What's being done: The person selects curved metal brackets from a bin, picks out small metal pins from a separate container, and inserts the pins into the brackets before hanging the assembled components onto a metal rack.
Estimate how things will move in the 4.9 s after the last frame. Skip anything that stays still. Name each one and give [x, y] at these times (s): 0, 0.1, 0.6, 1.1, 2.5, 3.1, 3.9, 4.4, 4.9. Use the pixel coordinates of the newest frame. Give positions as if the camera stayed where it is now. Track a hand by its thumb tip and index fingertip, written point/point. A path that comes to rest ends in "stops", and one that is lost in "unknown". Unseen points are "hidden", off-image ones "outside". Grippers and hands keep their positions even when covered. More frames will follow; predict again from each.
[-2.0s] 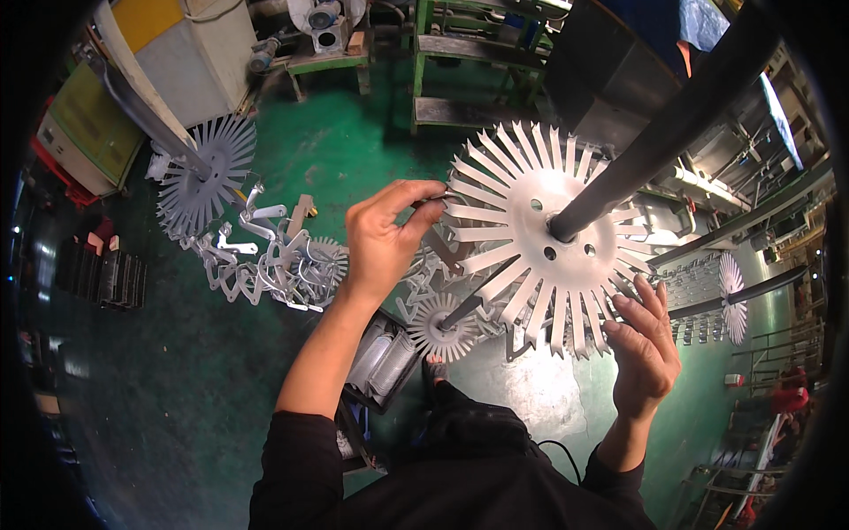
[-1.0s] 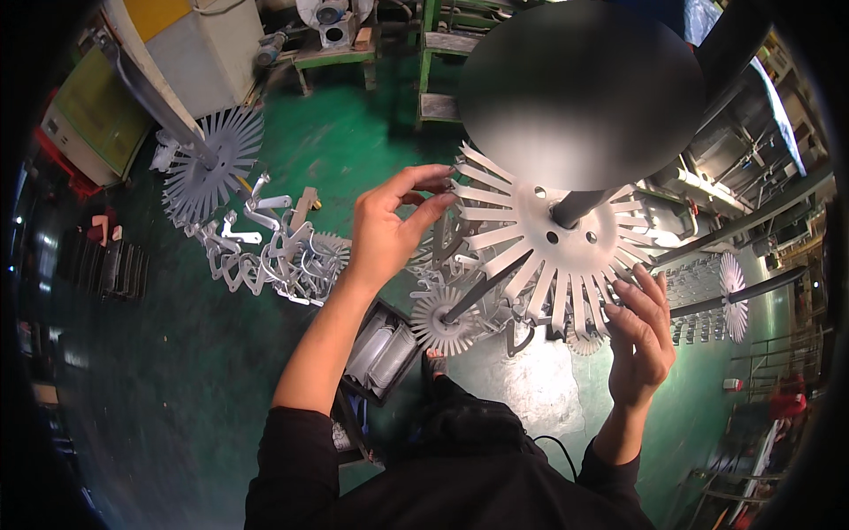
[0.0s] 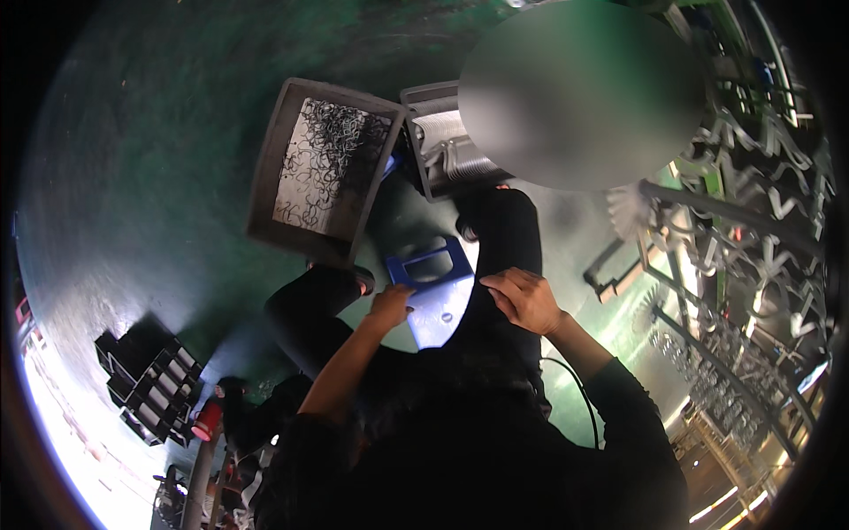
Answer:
blue plastic stool: [432, 285] [433, 281] [429, 269] stops
stack of curved metal brackets: hidden hidden [435, 165] [432, 153] [397, 227] [396, 242] [395, 264] [277, 255] [245, 275]
left hand: [411, 313]/[411, 291] [422, 305]/[425, 271] [430, 306]/[436, 273] [429, 288]/[429, 262] [415, 251]/[411, 236] [477, 320]/[476, 302] [413, 292]/[397, 265] [287, 258]/[289, 244] [219, 292]/[225, 286]
right hand: [496, 292]/[489, 281] [484, 261]/[478, 254] [446, 158]/[441, 157] [444, 149]/[446, 148] [412, 241]/[409, 232] [442, 193]/[435, 178] [410, 280]/[409, 269] [319, 271]/[301, 256] [316, 147]/[305, 154]

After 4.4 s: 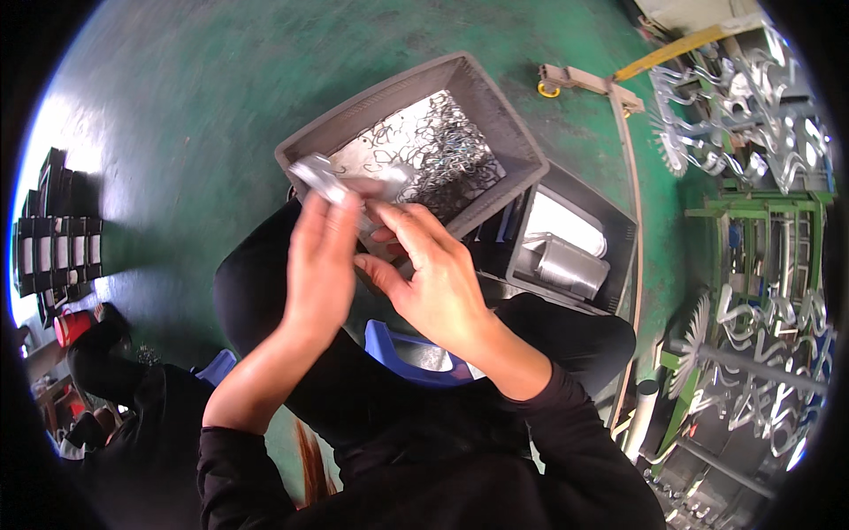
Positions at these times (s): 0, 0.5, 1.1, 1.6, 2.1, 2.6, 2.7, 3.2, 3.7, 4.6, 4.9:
stack of curved metal brackets: [338, 185] [251, 185] [256, 176] [258, 180] stops
left hand: [356, 198]/[367, 187] [205, 164]/[220, 166] [215, 163]/[228, 151] [215, 165]/[229, 153] [216, 167]/[230, 153] [213, 167]/[228, 152] [212, 167]/[229, 151] [216, 165]/[233, 150] stops
right hand: [374, 256]/[377, 212] [424, 141]/[404, 140] [460, 167]/[445, 141] [484, 130]/[464, 120] [461, 160]/[446, 155] [419, 169]/[394, 170] [423, 174]/[401, 182] [412, 146]/[393, 148] [444, 136]/[420, 133] [436, 136]/[418, 138] [477, 162]/[463, 172]

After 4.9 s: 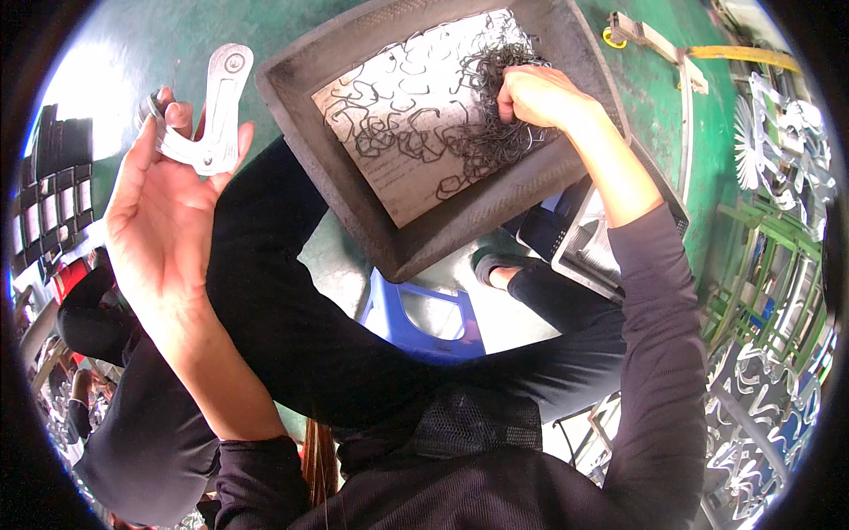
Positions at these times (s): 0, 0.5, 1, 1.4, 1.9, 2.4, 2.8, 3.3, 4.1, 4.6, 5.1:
stack of curved metal brackets: [208, 143] [208, 141] [207, 141] [212, 137] [208, 140] [207, 142] [210, 140] [211, 138] [205, 140] [211, 141] [408, 313]
small wire hook: hidden hidden hidden hidden hidden hidden hidden hidden hidden [442, 92] [545, 314]
left hand: [137, 146]/[163, 95] [137, 149]/[162, 93] [136, 144]/[158, 94] [140, 138]/[160, 89] [137, 147]/[156, 94] [133, 151]/[156, 96] [132, 148]/[153, 92] [138, 140]/[159, 93] [134, 147]/[155, 97] [144, 149]/[163, 96] [434, 340]/[437, 317]
right hand: [528, 105]/[508, 113] [498, 92]/[466, 97] [528, 75]/[507, 68] [471, 102]/[441, 93] [488, 90]/[464, 86] [462, 95]/[429, 96] [465, 102]/[433, 106] [450, 81]/[413, 77] [469, 97]/[461, 92] [458, 103]/[458, 100] [583, 304]/[595, 272]

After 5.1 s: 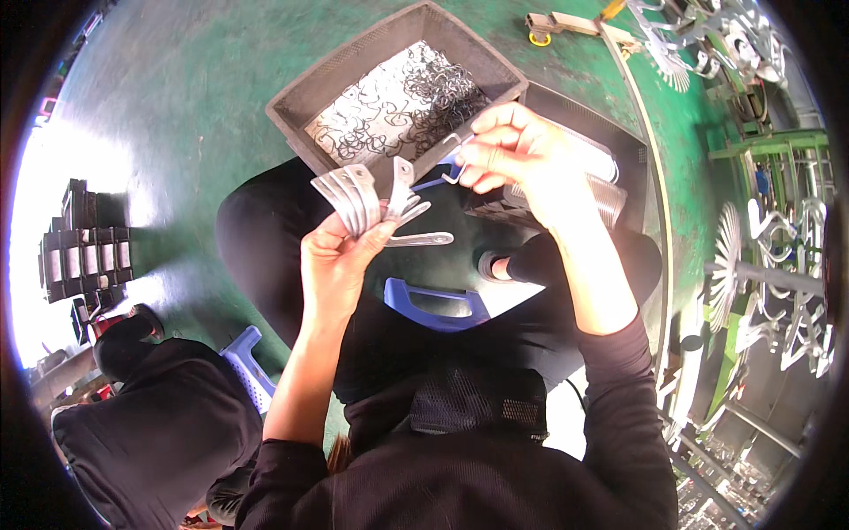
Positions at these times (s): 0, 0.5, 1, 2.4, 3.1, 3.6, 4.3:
stack of curved metal brackets: [361, 205] [407, 257] [396, 253] [416, 233] stops
small wire hook: [451, 172] [468, 219] [516, 254] hidden hidden hidden hidden
single curved metal bracket: [401, 188] [454, 247] [489, 238] hidden hidden hidden hidden
left hand: [387, 229]/[384, 209] [429, 279]/[424, 258] [385, 245]/[394, 233] [426, 259]/[425, 239] stops
right hand: [470, 149]/[475, 132] [476, 198]/[491, 179] [535, 257]/[561, 253] [440, 109]/[427, 118] [400, 86]/[386, 90] [413, 102]/[401, 107] [429, 124]/[424, 128]

